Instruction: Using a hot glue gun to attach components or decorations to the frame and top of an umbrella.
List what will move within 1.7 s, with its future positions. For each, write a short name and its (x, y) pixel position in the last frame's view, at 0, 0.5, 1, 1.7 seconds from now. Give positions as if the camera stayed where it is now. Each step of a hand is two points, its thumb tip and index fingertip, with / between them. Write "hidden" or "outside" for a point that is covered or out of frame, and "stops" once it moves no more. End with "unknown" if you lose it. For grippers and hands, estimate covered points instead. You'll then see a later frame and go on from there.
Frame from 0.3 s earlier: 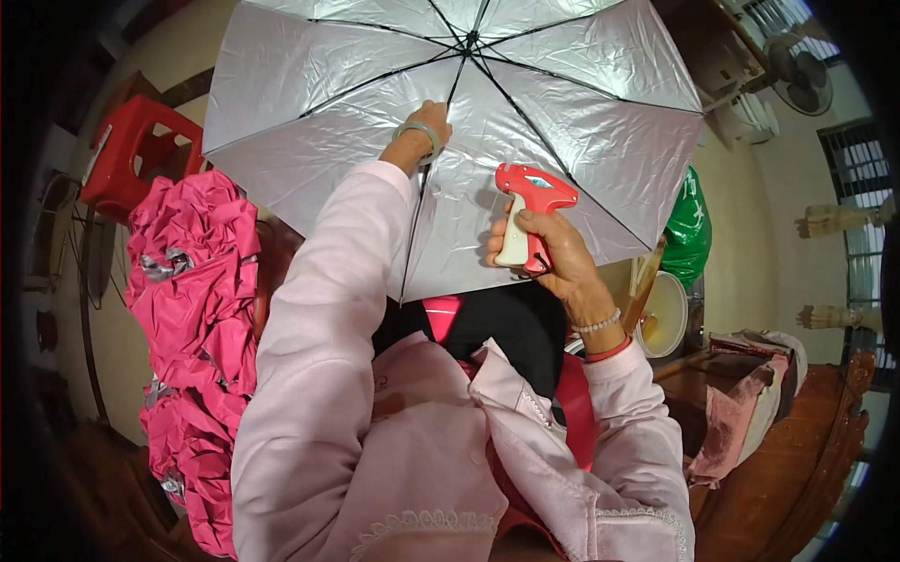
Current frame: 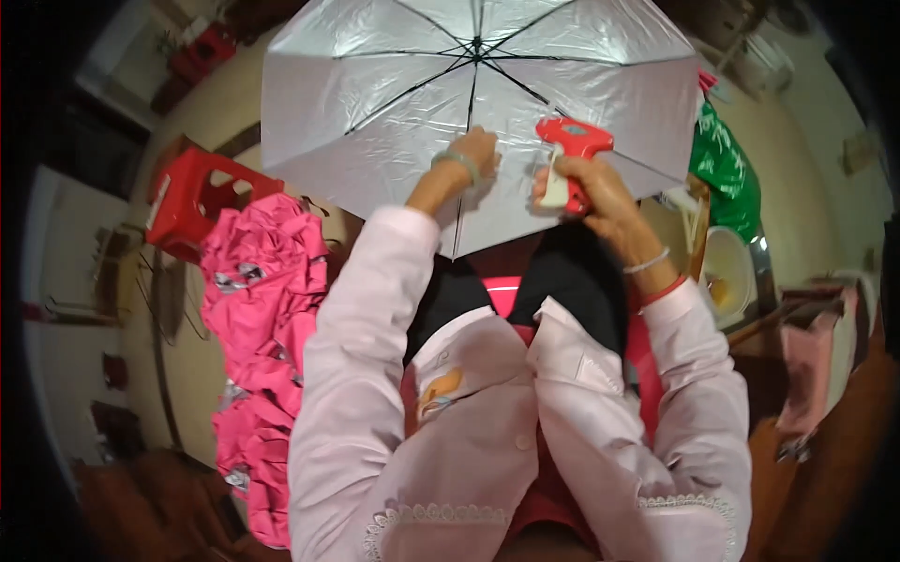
open silver umbrella: (475, 84) (515, 92) (489, 106) (503, 118)
red and white tagging gun: (571, 152) (758, 214) (657, 227) (650, 237)
left hand: (495, 158)/(490, 148) (454, 241)/(462, 217) (457, 253)/(469, 234) (447, 244)/(450, 222)
right hand: (565, 159)/(550, 164) (755, 204)/(748, 213) (654, 238)/(665, 233) (652, 247)/(668, 237)

